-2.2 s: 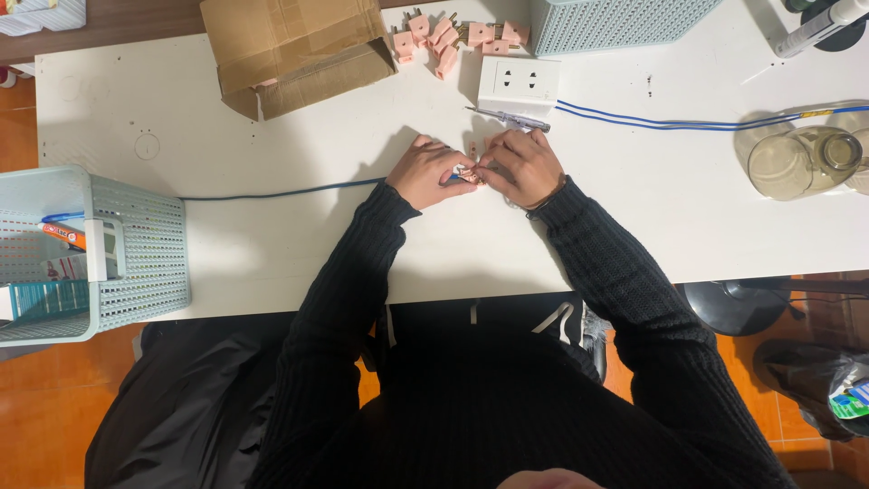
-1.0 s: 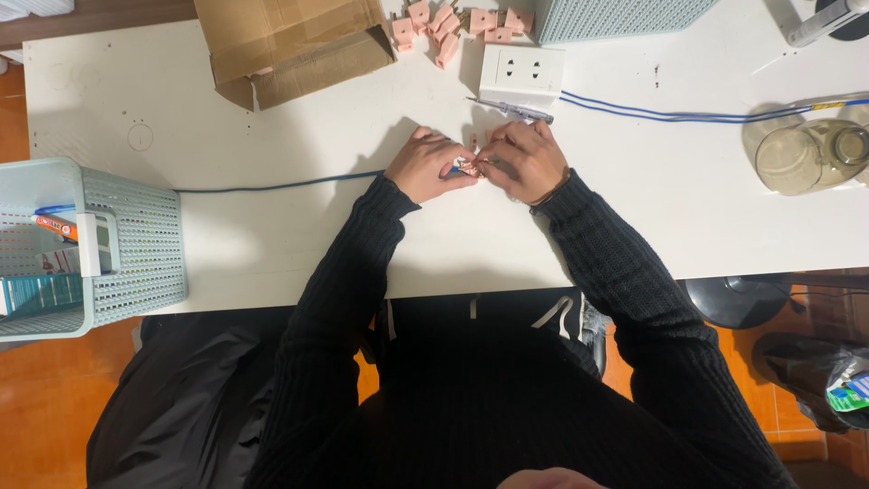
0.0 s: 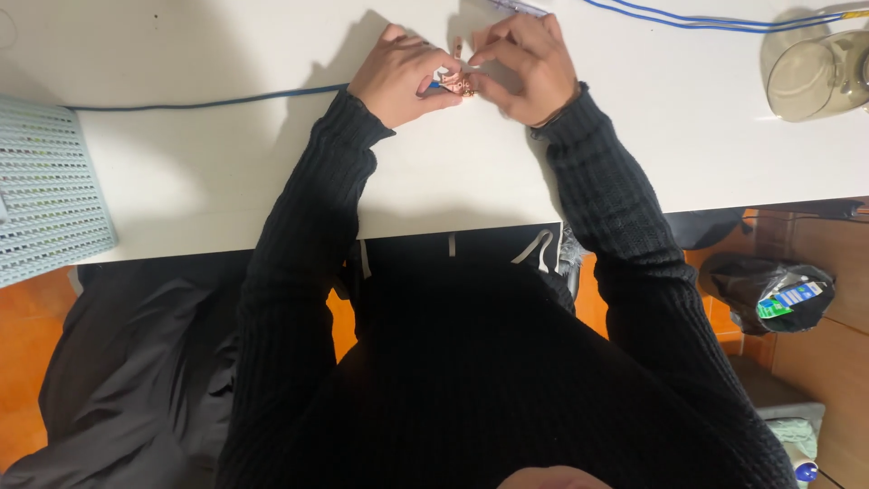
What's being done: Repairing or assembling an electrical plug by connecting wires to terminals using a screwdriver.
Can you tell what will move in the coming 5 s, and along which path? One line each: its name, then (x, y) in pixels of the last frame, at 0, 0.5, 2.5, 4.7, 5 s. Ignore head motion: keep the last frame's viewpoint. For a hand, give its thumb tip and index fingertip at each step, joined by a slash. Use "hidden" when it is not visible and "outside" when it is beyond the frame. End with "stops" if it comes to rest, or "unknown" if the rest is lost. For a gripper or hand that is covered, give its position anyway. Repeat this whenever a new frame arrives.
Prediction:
right hand: (467, 77)/(473, 62) (465, 99)/(467, 85) unknown

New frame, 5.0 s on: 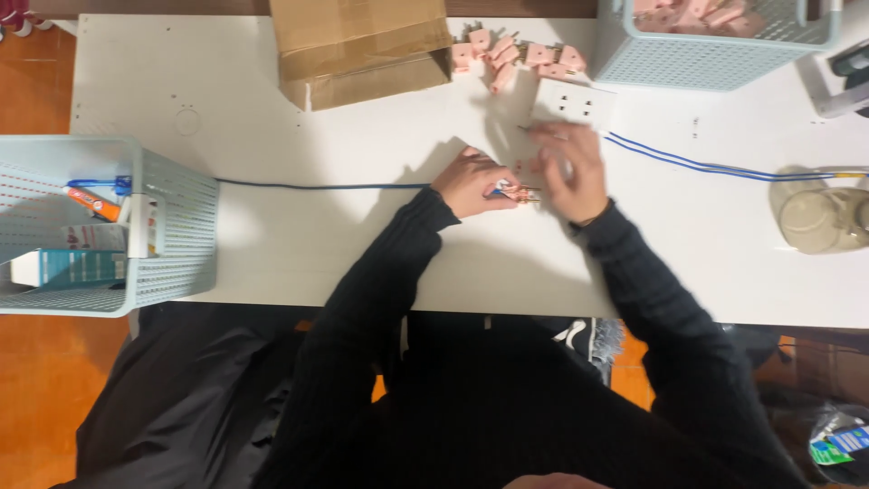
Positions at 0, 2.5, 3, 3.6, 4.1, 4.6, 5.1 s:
open pink plug with blue cable: (517, 194) (531, 207) (531, 201) (527, 204) stops

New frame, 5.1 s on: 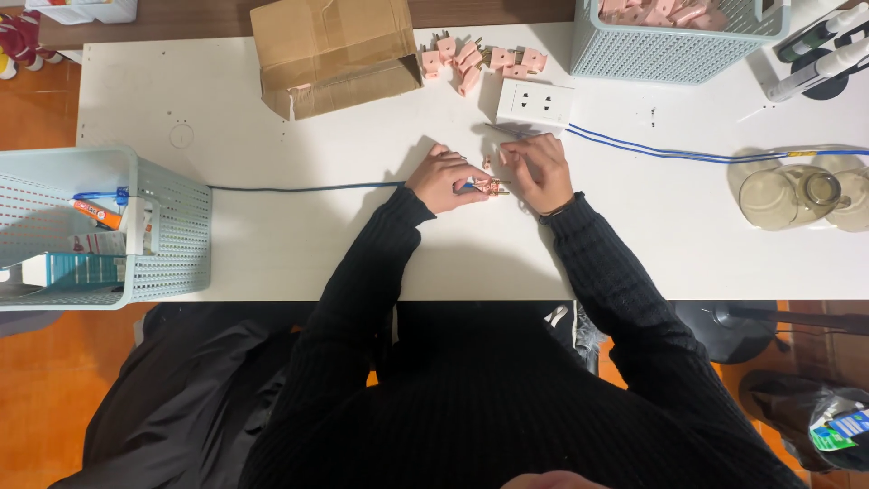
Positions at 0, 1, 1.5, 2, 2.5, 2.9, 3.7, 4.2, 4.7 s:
right hand: (515, 153)/(504, 145) (497, 165)/(494, 159) (497, 167)/(496, 160) (495, 169)/(494, 161) (505, 167)/(499, 159) (494, 177)/(498, 170) (489, 191)/(497, 186) stops

